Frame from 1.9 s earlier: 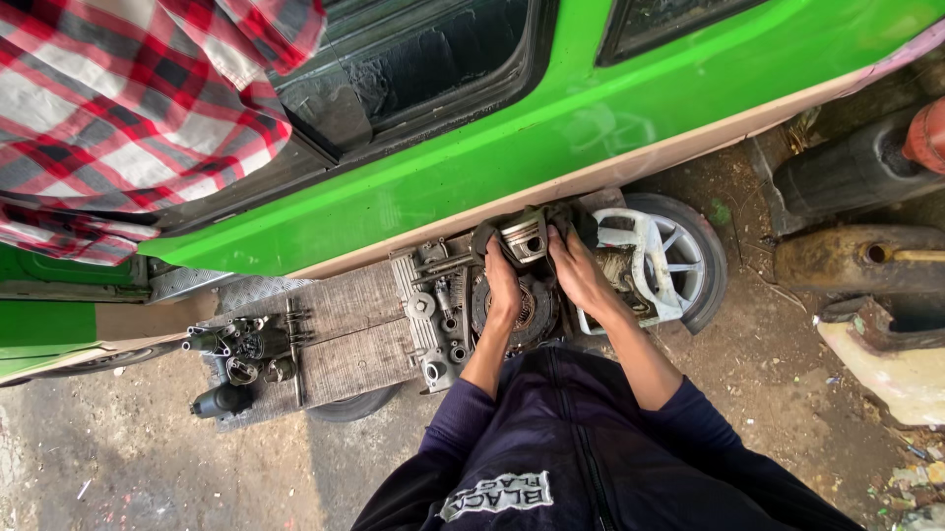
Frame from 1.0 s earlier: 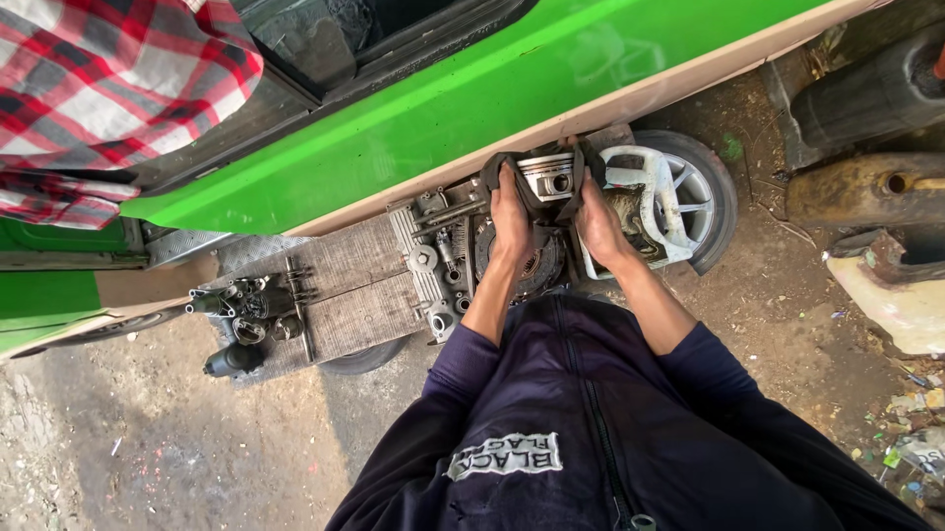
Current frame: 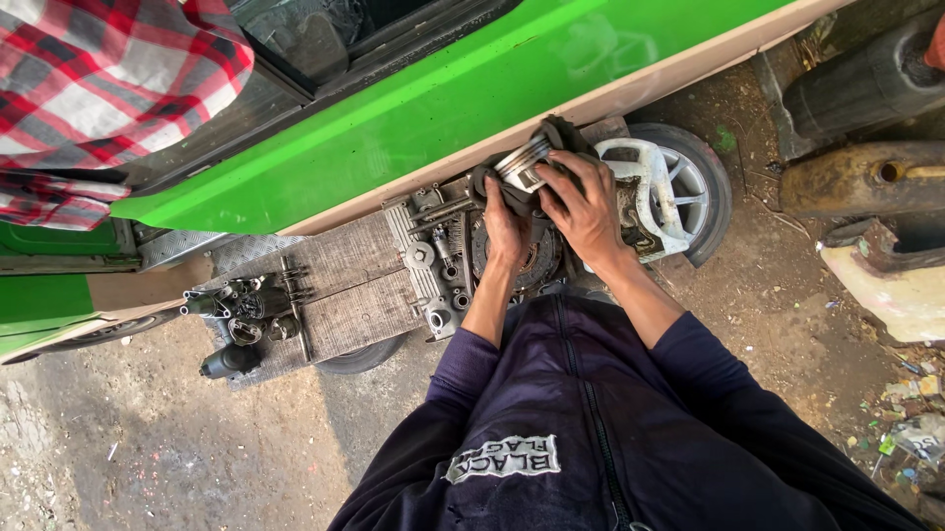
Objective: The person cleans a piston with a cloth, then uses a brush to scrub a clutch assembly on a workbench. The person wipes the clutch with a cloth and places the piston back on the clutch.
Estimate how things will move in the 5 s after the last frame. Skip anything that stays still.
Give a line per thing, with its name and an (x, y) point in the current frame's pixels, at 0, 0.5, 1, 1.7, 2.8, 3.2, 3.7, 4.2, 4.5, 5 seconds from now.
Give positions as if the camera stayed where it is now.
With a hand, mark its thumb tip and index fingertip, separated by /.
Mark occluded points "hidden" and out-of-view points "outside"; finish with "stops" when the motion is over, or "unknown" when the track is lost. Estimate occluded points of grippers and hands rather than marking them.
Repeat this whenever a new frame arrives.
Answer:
silver metal piston: (526, 165) (552, 158) (624, 139) (625, 183) (617, 178) (634, 163) (658, 160) (614, 181) (537, 210) (470, 229)
dark grey cloth: (517, 192) (524, 184) (544, 188) (548, 183) (549, 168) (559, 150) (583, 149) (576, 152) (587, 155) (587, 155)
left hand: (485, 177)/(514, 161) (519, 179)/(519, 169) (546, 202)/(538, 205) (565, 203)/(566, 210) (585, 172)/(581, 182) (606, 142)/(574, 163) (649, 99)/(622, 117) (573, 183)/(565, 187) (538, 214)/(539, 219) (497, 246)/(442, 226)
right hand: (544, 194)/(544, 168) (576, 176)/(585, 155) (646, 154)/(649, 142) (640, 186)/(650, 164) (630, 185)/(631, 169) (656, 165)/(661, 146) (685, 160)/(692, 146) (637, 181)/(648, 165) (559, 208)/(560, 188) (508, 226)/(503, 210)

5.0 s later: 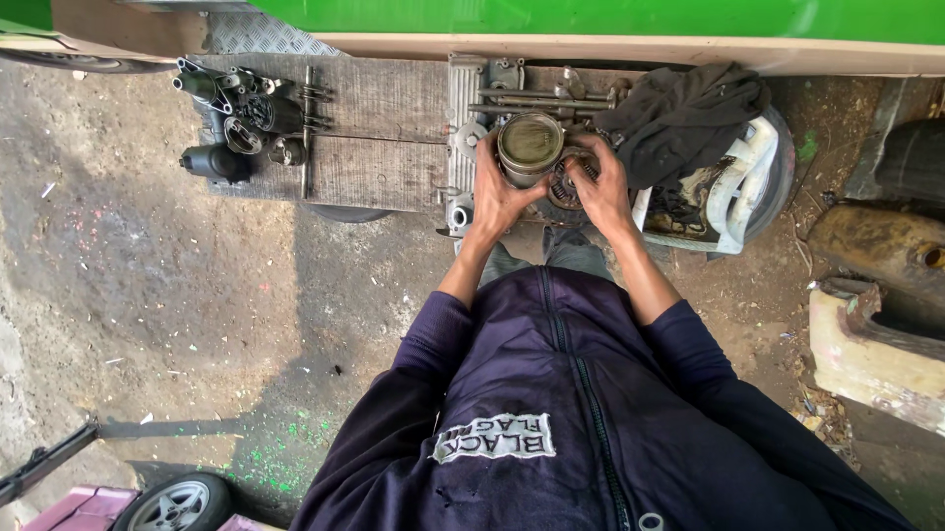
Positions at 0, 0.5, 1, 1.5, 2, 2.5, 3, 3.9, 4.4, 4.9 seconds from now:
silver metal piston: (529, 148) (440, 144) (442, 122) (446, 116) (418, 80) stops
metal shaft with rocker arms: (307, 131) (307, 131) (307, 131) (307, 131) (307, 131) (307, 131) (307, 131) (307, 131) (330, 100) (344, 92)
left hand: (550, 182)/(501, 130) (454, 147)/(439, 138) (423, 105)/(465, 124) (416, 128)/(461, 145) (470, 173)/(477, 169) (418, 232)/(422, 223) (360, 261)/(366, 251) (278, 225)/(286, 217) (270, 216)/(281, 210) (270, 220)/(280, 216)
right hand: (570, 164)/(574, 143) (536, 206)/(541, 188) (543, 236)/(550, 222) (549, 241)/(554, 227) (536, 204)/(534, 191) (464, 187)/(459, 183) (418, 219)/(414, 218) (331, 184)/(331, 181) (327, 158)/(343, 152) (350, 149)/(360, 156)

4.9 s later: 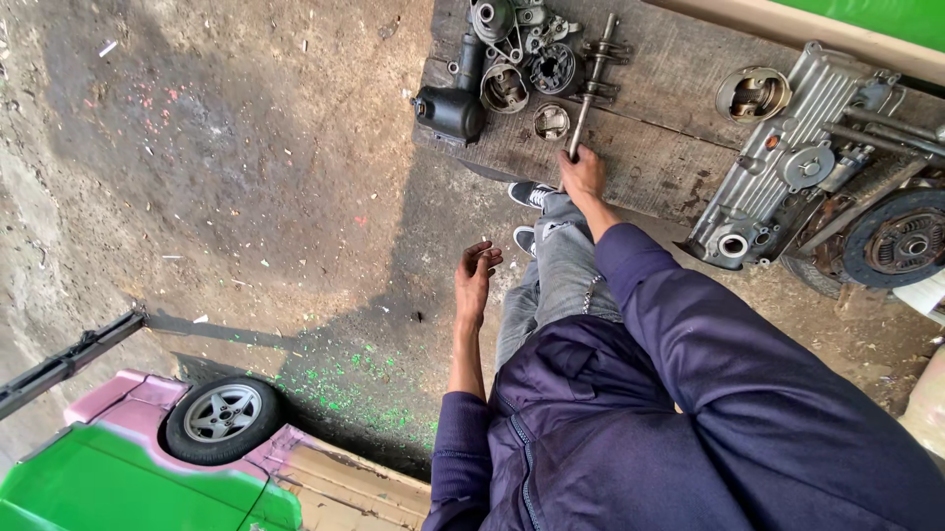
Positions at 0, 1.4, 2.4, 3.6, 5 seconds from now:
metal shaft with rocker arms: (592, 86) (699, 310) (890, 268) (867, 261) (939, 267)
wooden-handled wire brush: (862, 205) (862, 205) (862, 205) (862, 205) outside
left hand: (485, 252)/(488, 243) (540, 322)/(547, 307) (841, 300)/(823, 297) (858, 288)/(832, 280) (893, 281)/(862, 275)
right hand: (561, 153)/(566, 161) (651, 337)/(643, 338) (833, 301)/(813, 302) (779, 259)/(778, 248) (910, 359)/(874, 343)

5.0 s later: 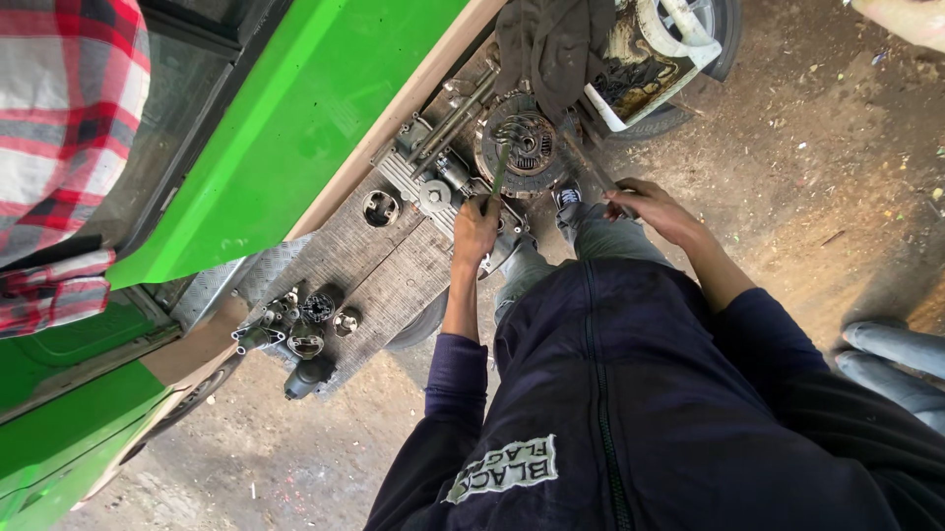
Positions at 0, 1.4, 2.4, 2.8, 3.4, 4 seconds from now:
metal shaft with rocker arms: (501, 170) (546, 158) stops
wooden-handled wire brush: (594, 167) (577, 116) (582, 117) (586, 119) (587, 112) (576, 110)
left hand: (496, 201)/(498, 208) (492, 144)/(506, 132) (505, 134)/(508, 125) (512, 135)/(514, 127) (504, 137)/(506, 129) (506, 156)/(506, 146)
right hand: (609, 197)/(605, 202) (590, 139)/(601, 114) (597, 137)/(611, 120) (604, 142)/(615, 125) (607, 134)/(618, 124) (601, 126)/(601, 113)

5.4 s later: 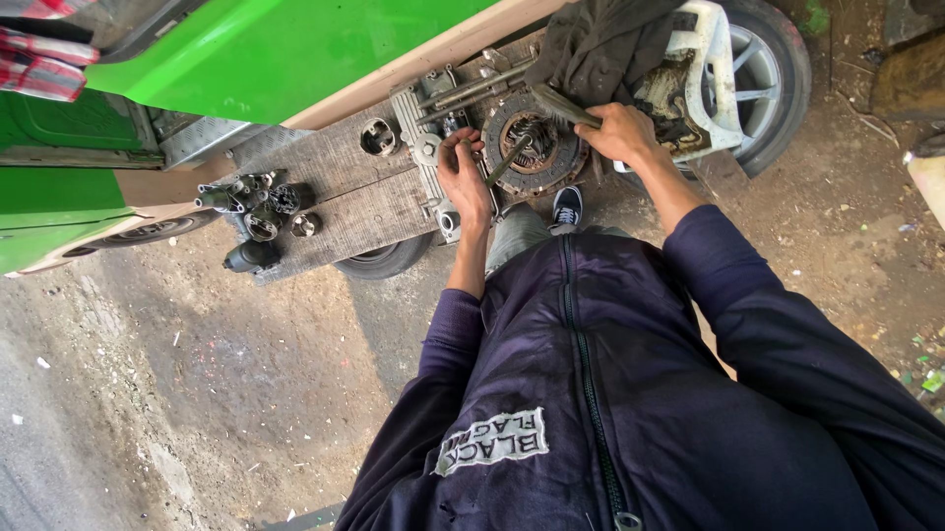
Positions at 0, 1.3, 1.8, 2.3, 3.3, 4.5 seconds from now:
wooden-handled wire brush: (567, 109) (569, 125) (568, 122) (573, 114) (561, 115) (551, 126)
left hand: (465, 146)/(472, 135) (483, 133)/(485, 121) (485, 124)/(489, 114) (480, 108)/(481, 96) (479, 121)/(481, 109) (488, 125)/(490, 113)
right hand: (576, 138)/(585, 124) (582, 153)/(599, 141) (583, 145)/(597, 141) (584, 143)/(600, 130) (577, 144)/(590, 139) (572, 150)/(582, 145)

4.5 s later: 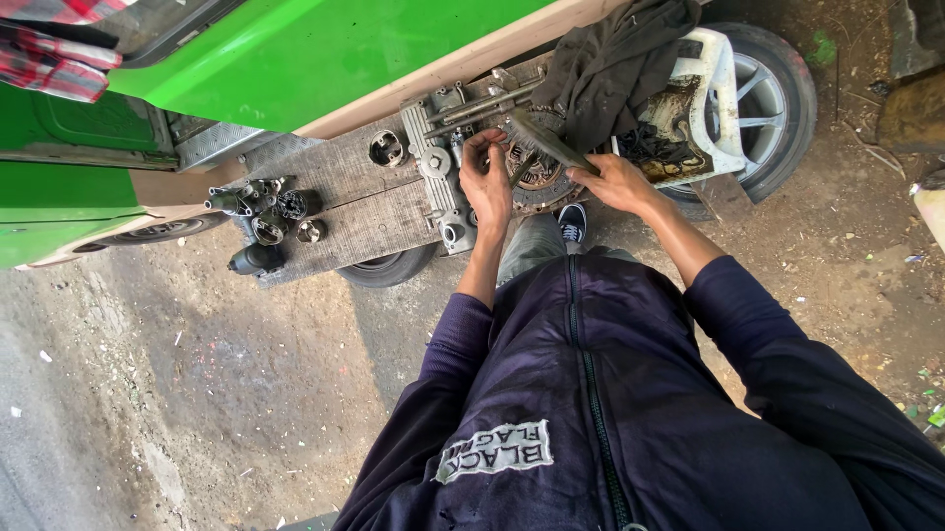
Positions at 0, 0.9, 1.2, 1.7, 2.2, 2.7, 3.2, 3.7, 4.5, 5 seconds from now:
wooden-handled wire brush: (551, 145) (557, 134) (564, 135) (561, 128) (573, 137) (569, 138) (565, 139) (567, 147) stops
left hand: (488, 143)/(490, 131) (489, 141)/(491, 130) (492, 143)/(494, 132) (492, 146)/(494, 134) (488, 147)/(491, 134) (488, 142)/(487, 128) (487, 135)/(488, 124) (487, 127)/(485, 114) (490, 114)/(489, 101) (481, 134)/(482, 123)
right hand: (570, 169)/(581, 164) (571, 163)/(583, 139) (578, 166)/(580, 147) (577, 156)/(589, 152) (577, 168)/(592, 180) (572, 175)/(581, 196) (567, 179)/(583, 205) (569, 182)/(580, 199) (569, 179)/(579, 187) (571, 176)/(590, 200)

